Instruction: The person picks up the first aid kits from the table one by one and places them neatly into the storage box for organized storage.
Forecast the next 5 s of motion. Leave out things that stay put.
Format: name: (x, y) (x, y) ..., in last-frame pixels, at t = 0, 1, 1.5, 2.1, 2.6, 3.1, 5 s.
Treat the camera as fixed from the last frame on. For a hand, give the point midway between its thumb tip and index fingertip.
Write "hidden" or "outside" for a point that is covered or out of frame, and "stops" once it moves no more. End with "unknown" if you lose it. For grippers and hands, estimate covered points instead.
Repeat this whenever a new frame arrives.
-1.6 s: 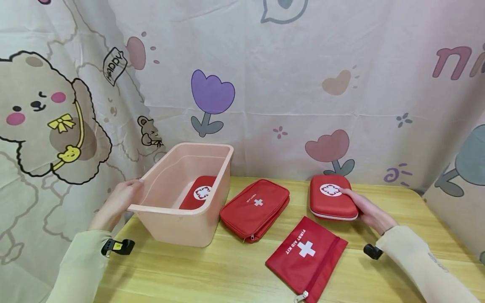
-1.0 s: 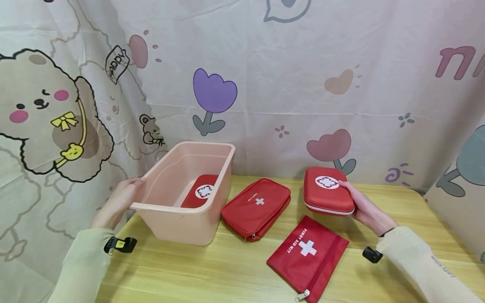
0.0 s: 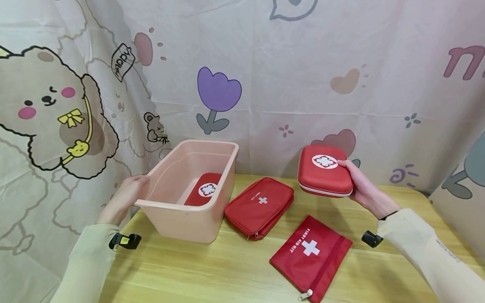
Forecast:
red hard-shell first aid case with round white emblem: (325, 170) (310, 152) (296, 145) (280, 143) (263, 144) (247, 145) (205, 154)
right hand: (333, 163) (319, 143) (306, 136) (290, 134) (273, 136) (257, 137) (213, 144)

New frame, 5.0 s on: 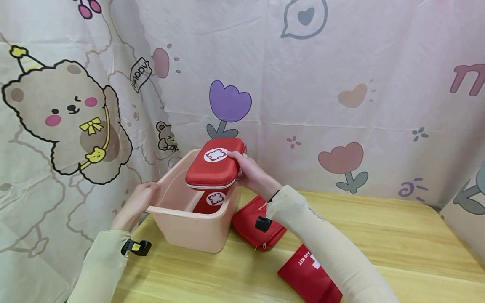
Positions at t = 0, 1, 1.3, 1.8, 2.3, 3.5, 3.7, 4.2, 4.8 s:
red hard-shell first aid case with round white emblem: (215, 163) (197, 162) (195, 165) (199, 177) hidden (198, 193) stops
right hand: (224, 154) (202, 151) (200, 154) (199, 167) unknown

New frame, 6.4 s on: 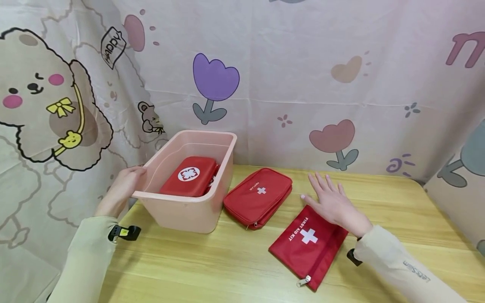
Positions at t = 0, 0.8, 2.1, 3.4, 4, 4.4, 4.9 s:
flat red pouch labeled FIRST AID KIT: (309, 245) (308, 244) (315, 237) (319, 234) (319, 231) (314, 228) (310, 224)
right hand: (302, 187) (304, 224) (299, 219) (320, 215) (316, 220) (318, 213) (319, 210)

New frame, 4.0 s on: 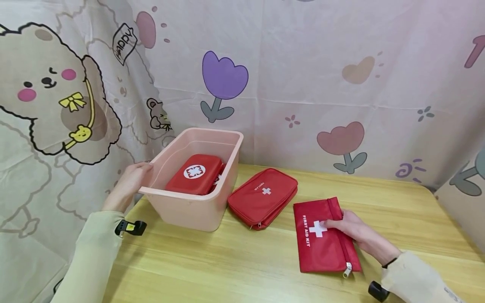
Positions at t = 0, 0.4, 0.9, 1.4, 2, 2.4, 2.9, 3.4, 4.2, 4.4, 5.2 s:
flat red pouch labeled FIRST AID KIT: (324, 234) (319, 231) (315, 227) (316, 214) (318, 206) (319, 199) (316, 189) (314, 178) (305, 166) (303, 164) (287, 157)
right hand: (321, 222) (323, 216) (325, 213) (327, 200) (329, 192) (331, 186) (329, 176) (329, 163) (320, 152) (317, 150) (301, 144)

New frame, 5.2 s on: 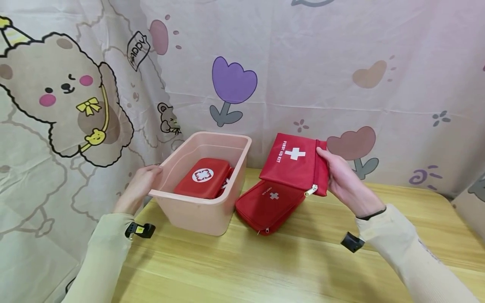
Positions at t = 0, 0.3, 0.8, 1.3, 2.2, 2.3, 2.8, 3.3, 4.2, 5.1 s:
flat red pouch labeled FIRST AID KIT: (296, 162) (287, 160) (273, 158) (263, 157) (244, 158) (243, 158) (237, 158) (227, 157) (212, 152) (201, 155)
right hand: (311, 148) (302, 146) (287, 145) (277, 144) (258, 145) (256, 145) (249, 145) (240, 143) (224, 136) (209, 138)

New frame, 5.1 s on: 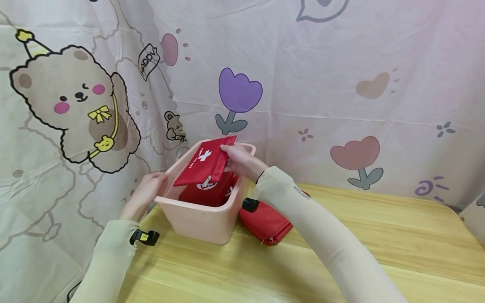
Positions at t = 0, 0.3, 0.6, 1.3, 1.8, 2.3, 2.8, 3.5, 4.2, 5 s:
flat red pouch labeled FIRST AID KIT: (206, 162) (203, 164) (201, 170) (200, 175) (199, 181) (202, 184) stops
right hand: (215, 145) (210, 149) (207, 152) (206, 160) (207, 163) (215, 163) (230, 158) (253, 163) (267, 191) (267, 203)

